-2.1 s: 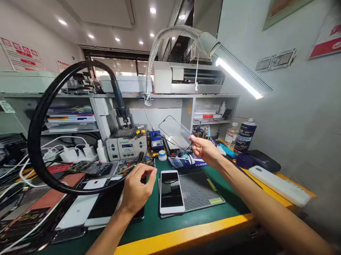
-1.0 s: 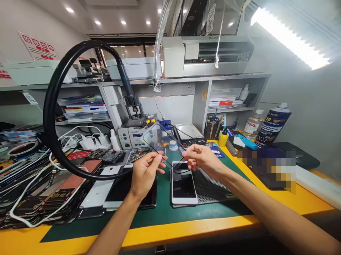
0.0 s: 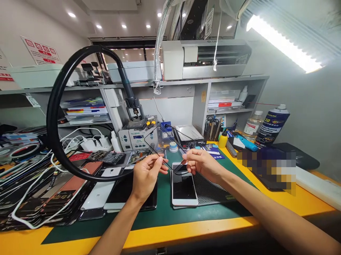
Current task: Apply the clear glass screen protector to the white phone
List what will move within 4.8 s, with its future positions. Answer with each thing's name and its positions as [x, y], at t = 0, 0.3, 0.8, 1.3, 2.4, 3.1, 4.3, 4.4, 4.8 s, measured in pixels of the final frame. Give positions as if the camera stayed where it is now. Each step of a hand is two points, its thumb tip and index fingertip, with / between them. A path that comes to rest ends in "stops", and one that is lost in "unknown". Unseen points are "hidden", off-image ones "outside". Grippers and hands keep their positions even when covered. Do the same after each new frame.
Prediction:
black-edged glass screen protector: [166, 147] [166, 148] [165, 156] [166, 157] [168, 156] [177, 139] [192, 133] stops
clear plastic backing film: hidden hidden hidden hidden hidden [144, 150] [153, 152] [154, 153] [148, 152]
left hand: [164, 157]/[165, 158] [164, 157]/[164, 154] [140, 147]/[145, 151] [139, 147]/[147, 150] [145, 151]/[147, 147] [143, 152]/[142, 149] [142, 152]/[142, 148] [142, 152]/[143, 148] [135, 152]/[134, 146]
right hand: [182, 156]/[187, 159] [182, 156]/[188, 159] [183, 160]/[189, 161] [184, 161]/[188, 162] [184, 159]/[189, 161] [196, 144]/[197, 146] [205, 136]/[208, 135] [205, 136]/[209, 135] [183, 162]/[195, 162]

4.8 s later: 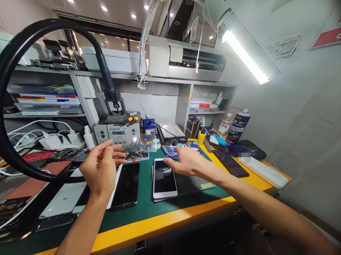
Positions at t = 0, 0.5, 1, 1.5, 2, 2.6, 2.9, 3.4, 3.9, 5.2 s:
clear plastic backing film: [129, 147] [128, 151] [128, 151] [129, 151] [129, 151] [131, 149] [132, 150] [119, 156] hidden hidden
white phone with black screen: [165, 178] [164, 179] [163, 179] [159, 178] [167, 172] [172, 176] [174, 175] [176, 175] [175, 175] [173, 177]
left hand: [114, 148]/[113, 141] [110, 149]/[110, 142] [111, 148]/[111, 142] [112, 148]/[112, 142] [112, 148]/[112, 141] [117, 148]/[116, 142] [119, 147]/[117, 142] [107, 149]/[103, 147] unknown
right hand: [165, 157]/[176, 157] [150, 182]/[161, 172] [152, 182]/[164, 159] [151, 186]/[159, 161] [172, 183]/[164, 158] [185, 189]/[170, 167] [185, 183]/[171, 162] [184, 172]/[174, 162] [183, 171]/[174, 162] [201, 123]/[199, 133]

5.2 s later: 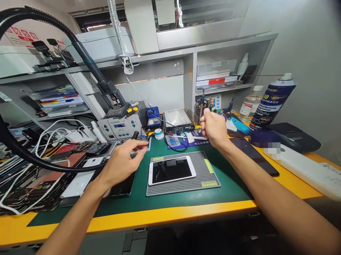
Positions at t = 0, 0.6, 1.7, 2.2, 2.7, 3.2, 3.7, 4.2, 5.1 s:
small white cleaning wipe: hidden [212, 102] [193, 150] [190, 172] [191, 174] [174, 178] [137, 205] [135, 234] [166, 179]
left hand: [146, 150]/[149, 146] [147, 142]/[146, 145] [150, 149]/[149, 154] [151, 152]/[151, 156] [152, 153]/[152, 158] [153, 153]/[153, 158] [149, 150]/[150, 154] [151, 151]/[150, 156] [166, 182]/[163, 184]
right hand: [204, 106]/[202, 120] [211, 105]/[210, 116] [191, 146]/[194, 151] [191, 171]/[192, 173] [195, 180]/[194, 184] [179, 185]/[174, 186] [142, 225]/[137, 218] outside/[132, 246] [164, 183]/[162, 178]

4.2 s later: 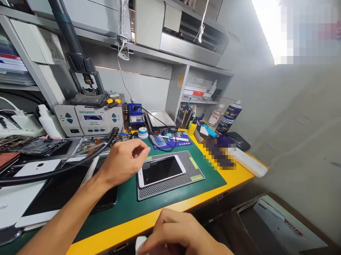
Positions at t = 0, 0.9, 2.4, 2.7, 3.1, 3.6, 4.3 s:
small white cleaning wipe: [141, 244] [170, 175] [146, 149] [142, 148] [144, 149] [158, 145] [138, 164]
left hand: [148, 149]/[146, 155] [172, 178]/[164, 182] [150, 146]/[145, 146] [148, 148]/[144, 147] [144, 149]/[143, 148] [134, 140]/[130, 138] [132, 140]/[130, 138]
right hand: outside [171, 179]/[166, 175] [150, 156]/[144, 146] [148, 159]/[143, 147] [148, 153]/[141, 152] [159, 145]/[161, 147] [140, 162]/[138, 164]

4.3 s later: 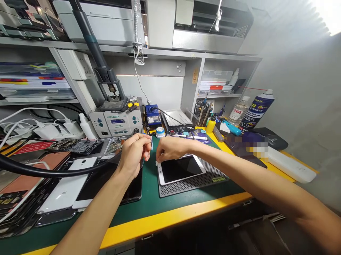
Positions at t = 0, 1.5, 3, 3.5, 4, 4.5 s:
small white cleaning wipe: [158, 163] [193, 155] [205, 173] [202, 175] [180, 181] [162, 180]
right hand: [159, 161]/[158, 163] [193, 156]/[194, 155] [208, 173]/[205, 175] [209, 174]/[216, 183] [190, 180]/[192, 188] [167, 176]/[164, 180]

